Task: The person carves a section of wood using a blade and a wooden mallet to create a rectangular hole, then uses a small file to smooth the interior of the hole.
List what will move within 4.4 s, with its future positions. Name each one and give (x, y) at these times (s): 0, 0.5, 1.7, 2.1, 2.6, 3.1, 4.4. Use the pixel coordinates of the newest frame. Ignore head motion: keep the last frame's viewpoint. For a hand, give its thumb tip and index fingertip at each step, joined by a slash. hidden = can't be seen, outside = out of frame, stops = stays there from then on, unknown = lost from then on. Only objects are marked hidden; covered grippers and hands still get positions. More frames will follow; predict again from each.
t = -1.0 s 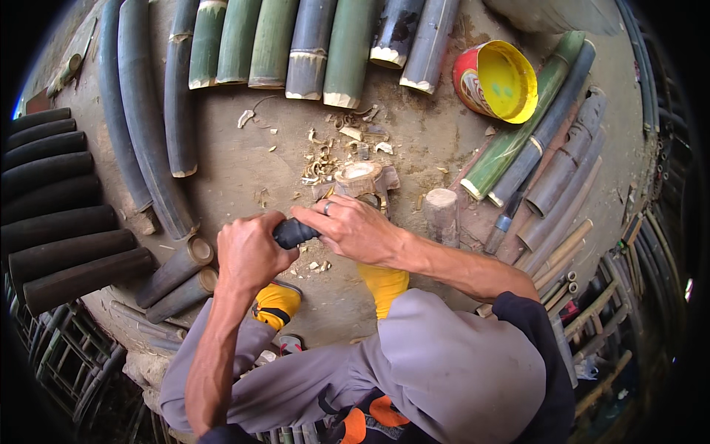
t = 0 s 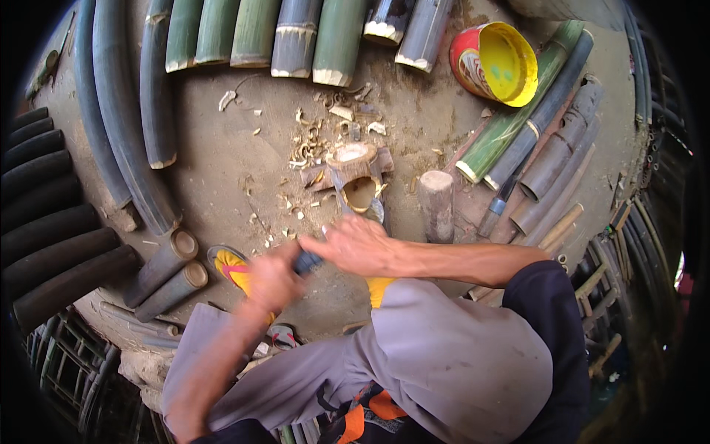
carving blade with dark wrapped handle: (307, 262) (287, 239) (328, 180) (305, 262) (308, 264) (286, 236) (412, 216)
left hand: (296, 266)/(295, 243) (268, 247)/(270, 230) (285, 173)/(285, 168) (310, 274)/(303, 250) (313, 277)/(304, 256) (283, 251)/(275, 231) (403, 198)/(403, 205)
right hand: (324, 250)/(307, 237) (308, 241)/(292, 220) (330, 191)/(327, 168) (332, 250)/(312, 242) (337, 250)/(323, 245) (316, 224)/(298, 216) (418, 234)/(414, 202)

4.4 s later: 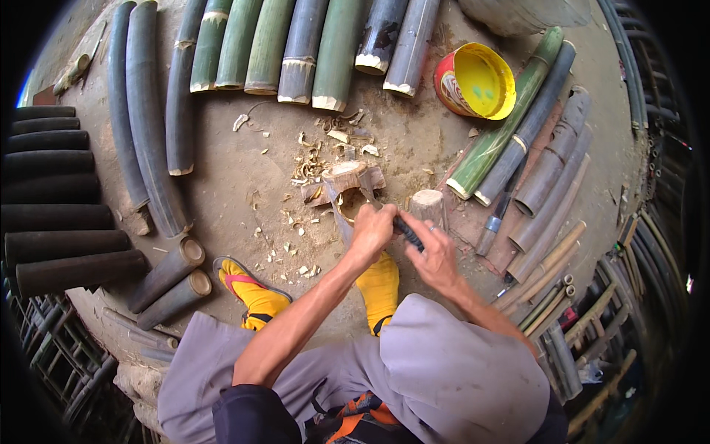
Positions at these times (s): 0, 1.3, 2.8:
carving blade with dark wrapped handle: (404, 229) (378, 254) (284, 213)
left hand: (395, 212)/(396, 220) (373, 234)/(379, 248) (263, 207)/(267, 193)
right hand: (411, 246)/(405, 213) (381, 273)/(376, 249) (290, 229)/(289, 199)

